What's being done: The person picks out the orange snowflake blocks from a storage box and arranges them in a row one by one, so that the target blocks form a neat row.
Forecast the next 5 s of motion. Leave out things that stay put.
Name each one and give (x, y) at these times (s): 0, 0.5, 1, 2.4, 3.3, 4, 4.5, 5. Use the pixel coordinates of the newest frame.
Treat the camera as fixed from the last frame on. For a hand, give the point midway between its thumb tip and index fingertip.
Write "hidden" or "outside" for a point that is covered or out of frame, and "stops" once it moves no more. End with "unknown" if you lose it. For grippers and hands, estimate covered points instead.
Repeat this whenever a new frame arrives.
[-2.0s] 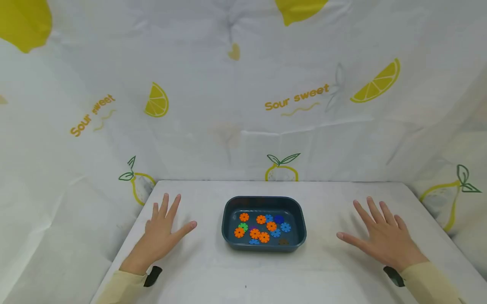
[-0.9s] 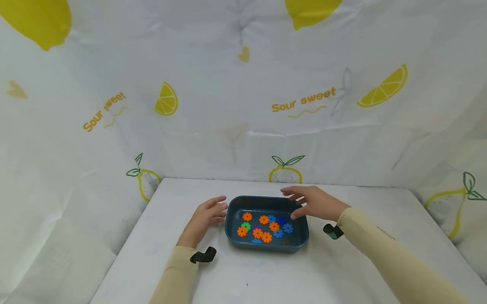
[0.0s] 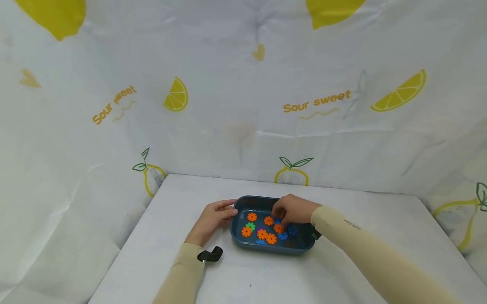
orange snowflake block: (279, 228) (278, 229) (277, 228) (327, 213) (332, 225) stops
right hand: (281, 225) (281, 232) (281, 230) (331, 215) (336, 228) stops

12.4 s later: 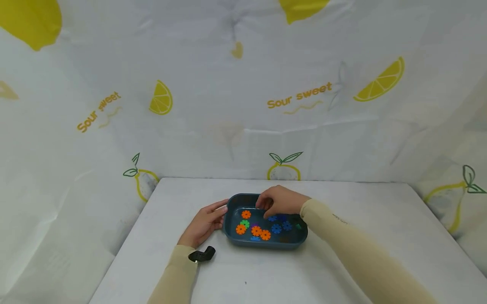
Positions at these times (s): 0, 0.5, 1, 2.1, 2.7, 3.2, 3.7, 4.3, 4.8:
orange snowflake block: (256, 231) (256, 231) (255, 228) (284, 206) (321, 207) (340, 214) (343, 218) stops
right hand: (266, 214) (259, 232) (258, 232) (290, 210) (325, 210) (345, 216) (348, 220) stops

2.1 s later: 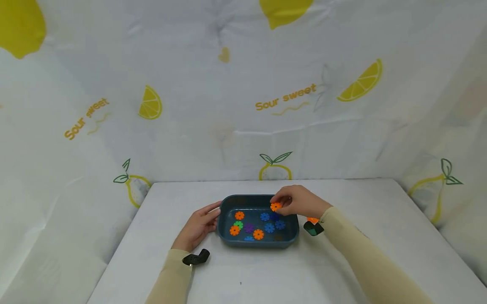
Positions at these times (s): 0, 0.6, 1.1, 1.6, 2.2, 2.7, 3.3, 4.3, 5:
orange snowflake block: (275, 206) (312, 206) (330, 212) (334, 215) stops
right hand: (281, 209) (315, 208) (335, 214) (338, 217) (338, 218) (337, 219) (337, 218) (337, 218) (297, 203)

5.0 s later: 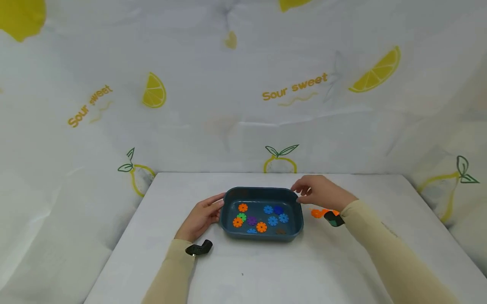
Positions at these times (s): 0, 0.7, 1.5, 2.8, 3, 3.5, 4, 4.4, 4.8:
orange snowflake block: (262, 227) (262, 227) (259, 228) (302, 201) (314, 203) (337, 208) (346, 211) (351, 212) (352, 213)
right hand: (301, 198) (261, 226) (263, 230) (307, 204) (319, 205) (341, 211) (350, 214) (354, 216) (354, 216)

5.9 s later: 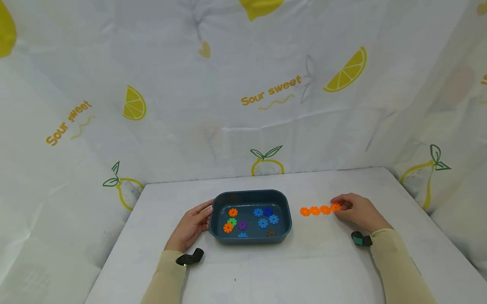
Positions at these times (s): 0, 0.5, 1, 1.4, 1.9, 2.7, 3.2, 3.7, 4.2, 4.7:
orange snowflake block: (228, 227) (228, 227) (228, 227) (228, 227) (228, 227) (227, 226) (232, 213) (261, 198) (289, 197) (318, 198)
right hand: (340, 210) (341, 209) (318, 196) (257, 199) (229, 222) (229, 228) (235, 215) (265, 200) (294, 198) (323, 200)

